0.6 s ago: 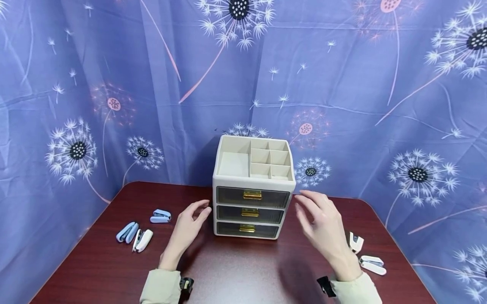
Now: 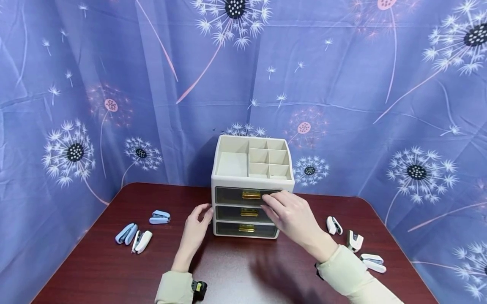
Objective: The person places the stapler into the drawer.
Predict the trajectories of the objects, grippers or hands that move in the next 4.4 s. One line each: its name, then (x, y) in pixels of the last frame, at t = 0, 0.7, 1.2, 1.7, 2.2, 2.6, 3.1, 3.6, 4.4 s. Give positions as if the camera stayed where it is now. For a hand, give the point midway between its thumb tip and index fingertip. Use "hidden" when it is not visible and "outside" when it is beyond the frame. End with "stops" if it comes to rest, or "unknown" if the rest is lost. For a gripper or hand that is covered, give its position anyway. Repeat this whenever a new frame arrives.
translucent gray drawer with gold handle: (251, 197) (251, 198) (251, 197) (251, 199) (250, 205) (251, 211) (252, 217) stops
right hand: (264, 202) (258, 203) (261, 201) (265, 205) (266, 215) (266, 224) (267, 232) (261, 244) (335, 203)

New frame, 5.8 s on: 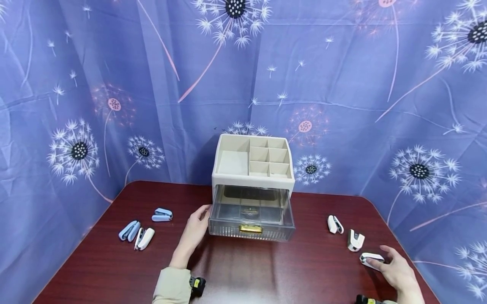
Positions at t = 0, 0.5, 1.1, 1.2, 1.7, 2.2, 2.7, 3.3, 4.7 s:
white mini stapler: (372, 261) (372, 259) (376, 252) (377, 249) (376, 234) (349, 215) (302, 201) (258, 205) (233, 212)
right hand: (376, 253) (370, 260) (376, 253) (376, 249) (375, 233) (349, 215) (303, 201) (258, 207) (233, 216)

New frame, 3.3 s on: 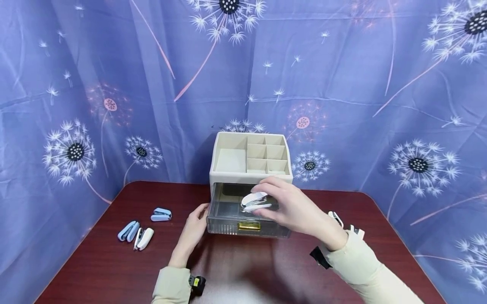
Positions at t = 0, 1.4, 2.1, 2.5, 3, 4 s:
white mini stapler: (256, 202) (232, 210) stops
right hand: (256, 204) (232, 214) (233, 207) (249, 201) (313, 179) (361, 216)

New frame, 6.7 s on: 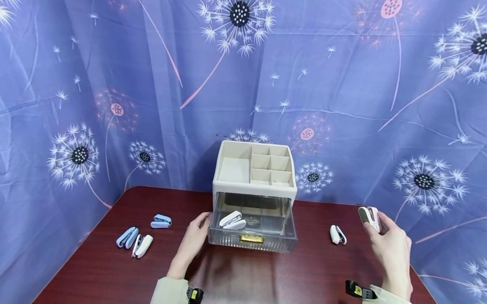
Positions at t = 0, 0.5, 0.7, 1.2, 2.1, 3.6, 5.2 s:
cream mini stapler: (370, 219) (347, 203) (339, 201) (307, 200) (261, 213) (254, 217) (254, 217)
right hand: (375, 217) (352, 203) (344, 201) (312, 201) (261, 217) (281, 195) (344, 229)

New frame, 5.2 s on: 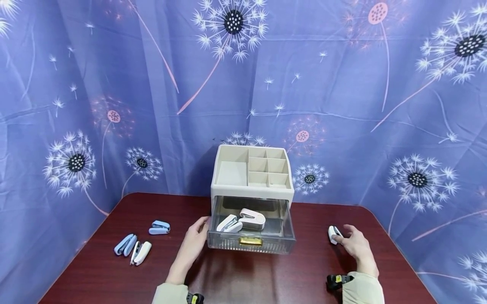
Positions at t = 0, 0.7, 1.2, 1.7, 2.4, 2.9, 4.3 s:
white mini stapler: (335, 235) (335, 234) (341, 224) (348, 211) (326, 201) (300, 205) (268, 226)
right hand: (342, 230) (338, 236) (342, 225) (348, 212) (327, 201) (302, 207) (267, 226)

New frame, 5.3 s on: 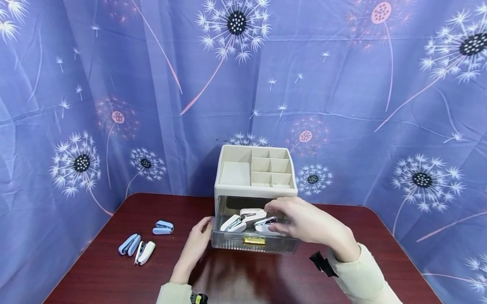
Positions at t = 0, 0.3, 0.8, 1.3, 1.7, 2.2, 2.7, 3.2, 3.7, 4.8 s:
translucent gray drawer with gold handle: (255, 228) (255, 228) (255, 228) (255, 228) (255, 228) (254, 224) (255, 215) (255, 208) stops
right hand: (270, 224) (269, 229) (266, 245) (264, 249) (265, 248) (263, 240) (264, 226) (263, 214) (261, 207) (296, 185)

